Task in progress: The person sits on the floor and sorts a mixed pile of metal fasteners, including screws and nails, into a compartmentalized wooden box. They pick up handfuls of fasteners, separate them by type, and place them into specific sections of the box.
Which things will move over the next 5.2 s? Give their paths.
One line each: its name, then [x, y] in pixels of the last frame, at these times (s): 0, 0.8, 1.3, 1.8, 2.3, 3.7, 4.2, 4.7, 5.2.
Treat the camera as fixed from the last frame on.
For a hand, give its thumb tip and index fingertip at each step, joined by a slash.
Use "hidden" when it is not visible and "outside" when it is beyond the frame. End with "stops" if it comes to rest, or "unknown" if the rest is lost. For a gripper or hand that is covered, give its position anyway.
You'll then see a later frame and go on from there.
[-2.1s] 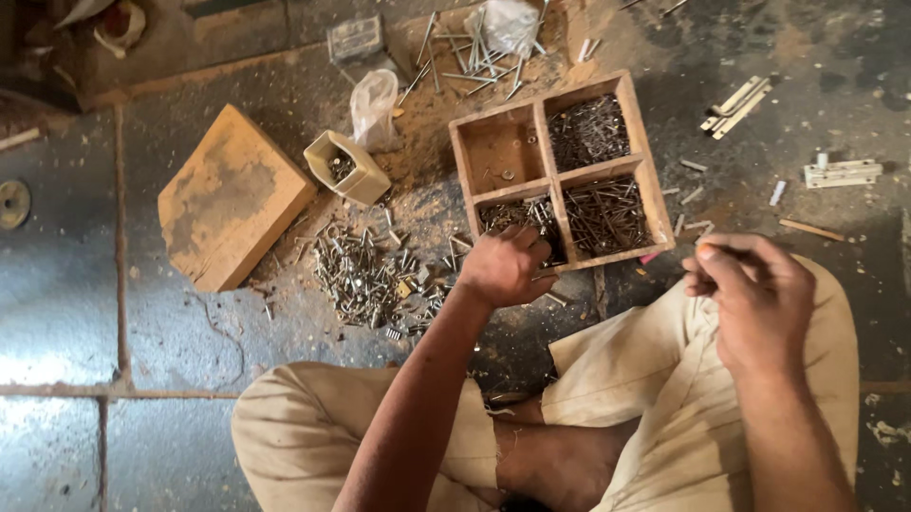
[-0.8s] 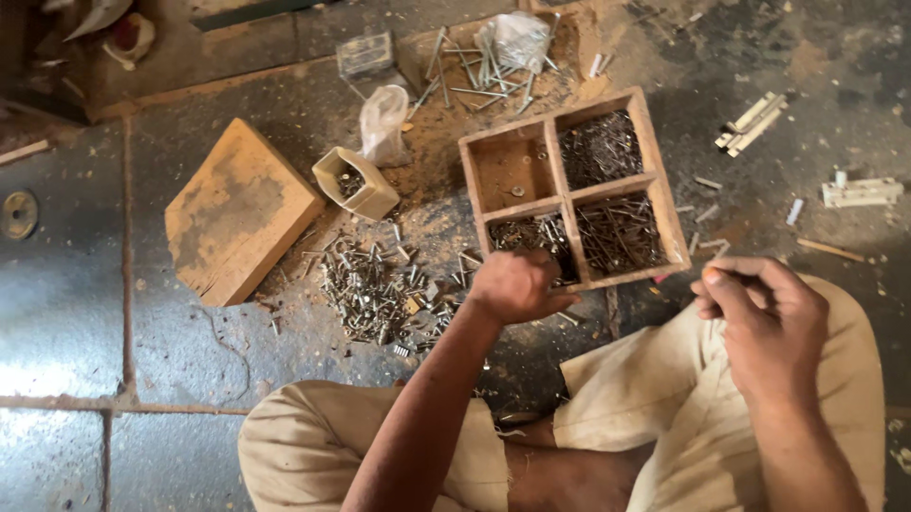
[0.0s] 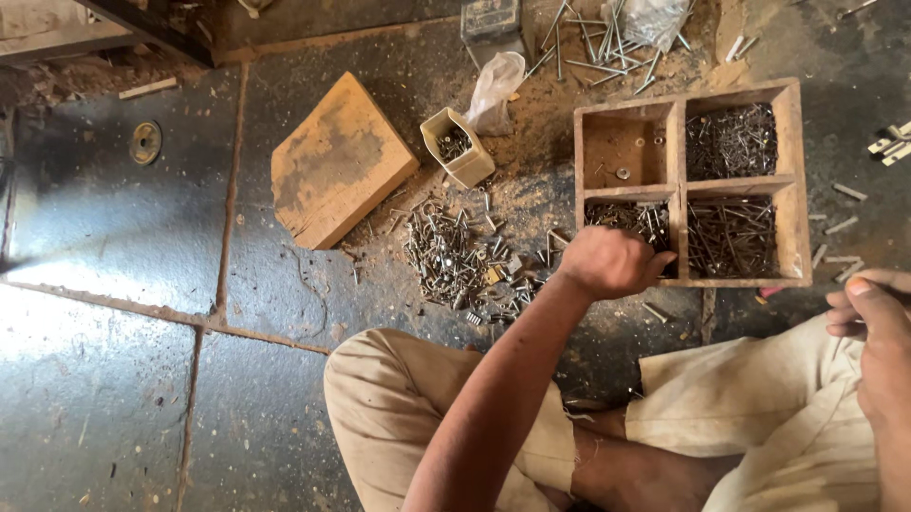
handful of mixed screws and nails: hidden [687, 254] [656, 298] [623, 345] [587, 395] [529, 338] stops
left hand: [673, 257]/[624, 281] [710, 218]/[723, 257] [771, 402]/[726, 395] [778, 457]/[741, 365] [532, 349]/[599, 316] [488, 312]/[509, 278] [479, 317]/[498, 285] [475, 315]/[489, 291] [485, 320]/[502, 289]
right hand: [859, 292]/[854, 297] [814, 269]/[737, 262] [758, 334]/[683, 295] [789, 398]/[708, 353] [583, 375]/[568, 353] [595, 348]/[597, 321] [543, 389]/[539, 349] [592, 382]/[580, 355] [532, 390]/[519, 354]

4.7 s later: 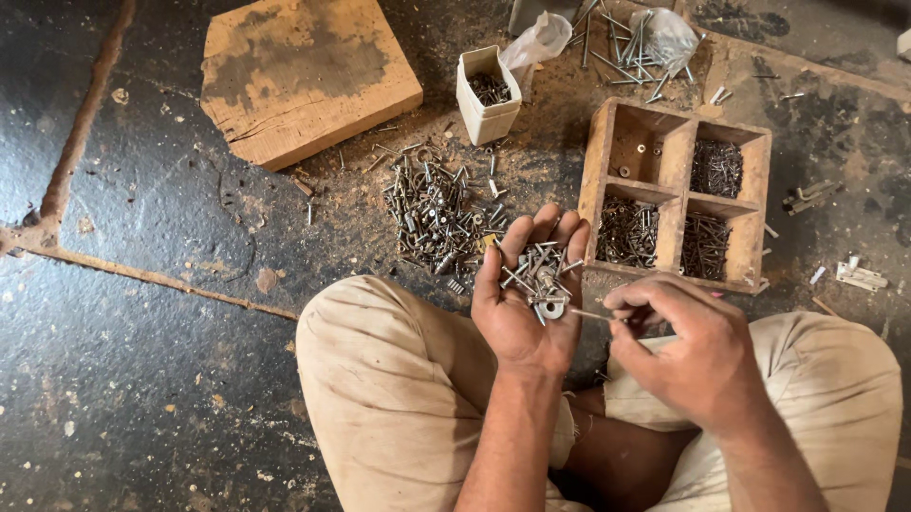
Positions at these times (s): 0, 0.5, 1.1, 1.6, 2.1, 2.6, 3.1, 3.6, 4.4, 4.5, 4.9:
handful of mixed screws and nails: [541, 279] [550, 277] [555, 278] [551, 279] [550, 277] [556, 277] [555, 280] [559, 282] [572, 285] [571, 289] [567, 292]
left hand: [484, 248]/[525, 221] [500, 255]/[542, 222] [504, 252]/[550, 224] [505, 254]/[552, 224] [503, 253]/[549, 225] [505, 246]/[551, 221] [507, 250]/[551, 223] [515, 249]/[558, 228] [532, 252]/[578, 229] [539, 254]/[590, 231] [542, 252]/[590, 227]
right hand: [619, 325]/[620, 296] [566, 328]/[574, 286] [569, 324]/[570, 283] [569, 299]/[581, 267] [582, 289]/[595, 263] [640, 289]/[646, 266] [576, 304]/[590, 268] [620, 321]/[631, 277] [603, 294]/[617, 271] [593, 294]/[605, 274] [578, 298]/[571, 267]

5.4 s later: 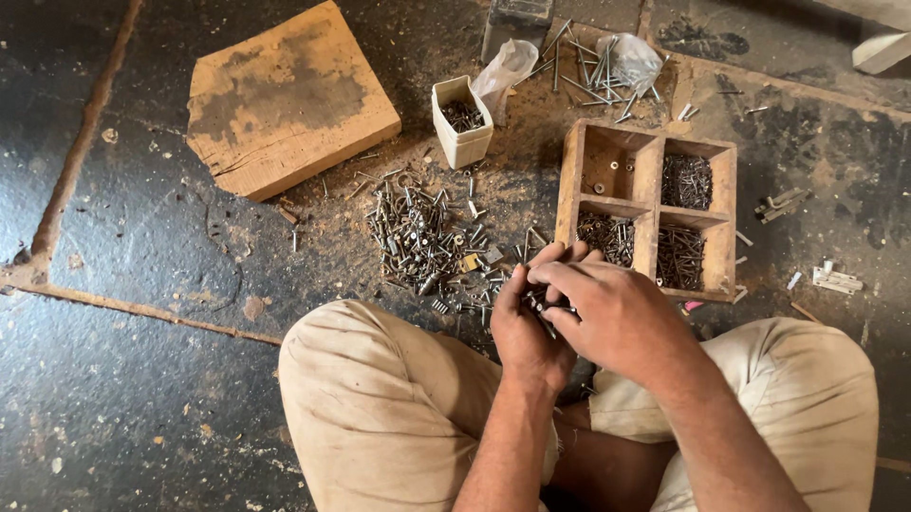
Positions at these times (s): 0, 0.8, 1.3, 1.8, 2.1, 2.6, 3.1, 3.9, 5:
handful of mixed screws and nails: [539, 300] [554, 295] [547, 293] [540, 291] [541, 292] [553, 300] [562, 282] [561, 296] [569, 304]
left hand: [518, 268]/[562, 241] [518, 261]/[566, 240] [513, 261]/[557, 241] [506, 257]/[549, 240] [508, 260]/[551, 241] [523, 269]/[566, 248] [531, 266]/[567, 246] [533, 263]/[572, 247] [539, 265]/[582, 252]
right hand: [551, 313]/[538, 271] [618, 280]/[617, 254] [630, 284]/[635, 260] [696, 283]/[697, 255] [754, 240]/[768, 209] [578, 314]/[595, 270] [554, 304]/[537, 267] [685, 247]/[706, 219] [621, 258]/[636, 242]

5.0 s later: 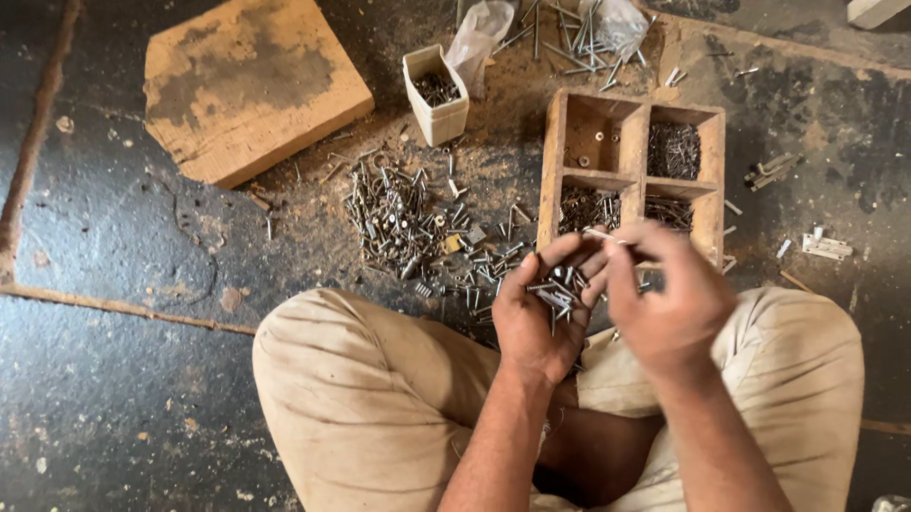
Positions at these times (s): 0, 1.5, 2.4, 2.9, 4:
handful of mixed screws and nails: [561, 292] [557, 299] [562, 306] [558, 312] [550, 313]
small bunch of thin nails: [609, 238] [707, 279] [572, 264] [585, 285] [611, 296]
left hand: [528, 252]/[573, 236] [537, 267]/[559, 223] [501, 257]/[570, 225] [497, 256]/[577, 232] [478, 260]/[564, 229]
right hand: [613, 243]/[628, 226] [739, 253]/[755, 242] [567, 267]/[575, 230] [581, 292]/[584, 256] [591, 304]/[590, 277]

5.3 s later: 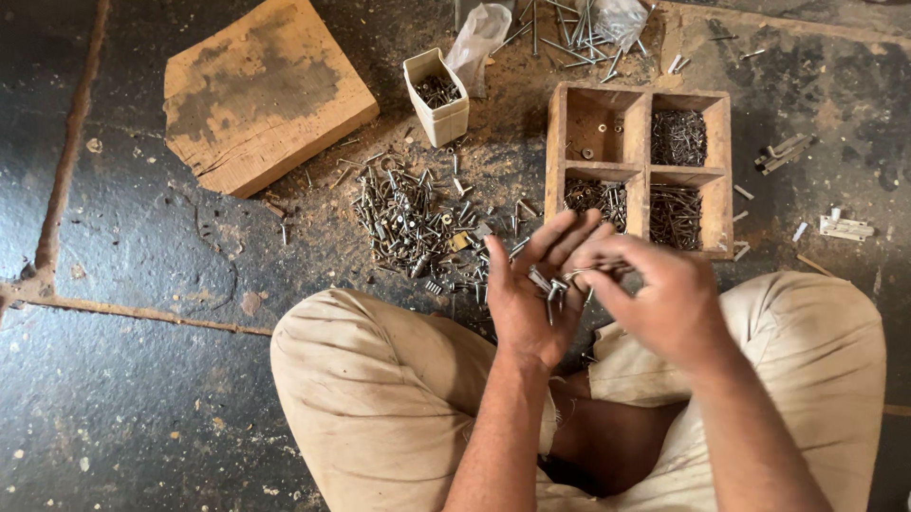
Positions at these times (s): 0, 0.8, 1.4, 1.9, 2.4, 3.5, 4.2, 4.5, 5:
handful of mixed screws and nails: [552, 287] [543, 288] [545, 289] [495, 284] hidden hidden hidden hidden hidden
small bunch of thin nails: [598, 267] [580, 274] [566, 278] [677, 246] [730, 237] [700, 210] hidden hidden hidden
left hand: [480, 239]/[568, 215] [468, 250]/[560, 217] [535, 269]/[555, 210] [479, 252]/[492, 205] [465, 260]/[463, 220] [296, 295]/[261, 303] [305, 292]/[276, 306] [421, 319]/[422, 315] [566, 246]/[566, 214]
right hand: [582, 276]/[587, 261] [558, 293]/[562, 276] [575, 287]/[571, 261] [682, 243]/[691, 226] [741, 235]/[768, 221] [718, 198]/[727, 191] [582, 227]/[581, 185] [732, 224]/[744, 204] [695, 255]/[694, 241]

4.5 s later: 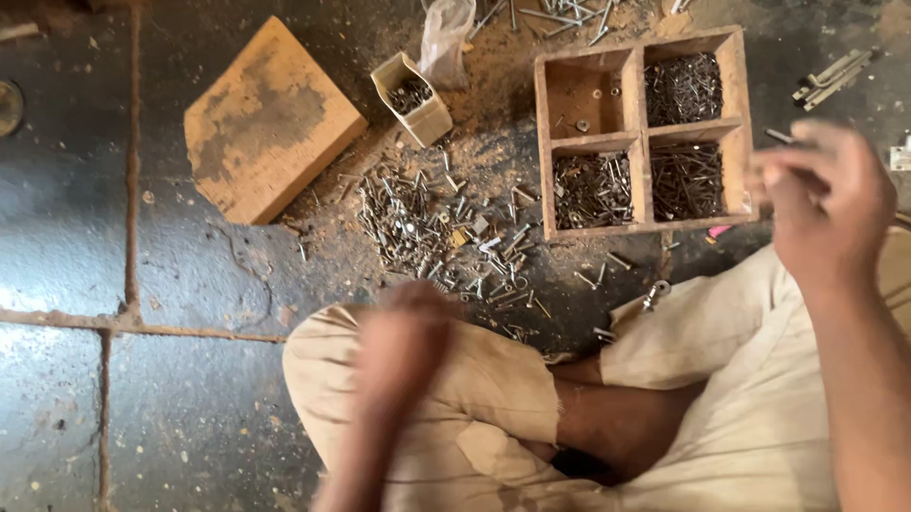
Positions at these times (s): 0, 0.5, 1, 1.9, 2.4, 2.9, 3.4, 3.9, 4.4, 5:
wooden four-compartment box: [641, 135] [653, 131] [658, 127] [666, 137] [664, 139] [663, 139] [659, 141] [659, 138] [664, 137] [653, 140]
left hand: [439, 315]/[441, 311] [593, 221]/[590, 187] [586, 228]/[595, 212] [662, 224]/[616, 175] [653, 217]/[613, 187] [662, 223]/[609, 197] [656, 220]/[609, 203] [658, 213]/[611, 192] [673, 217]/[621, 168] [660, 224]/[606, 187]
right hand: [774, 174]/[789, 148] [737, 214]/[737, 197] [746, 210]/[744, 194] [737, 207]/[735, 196] stops

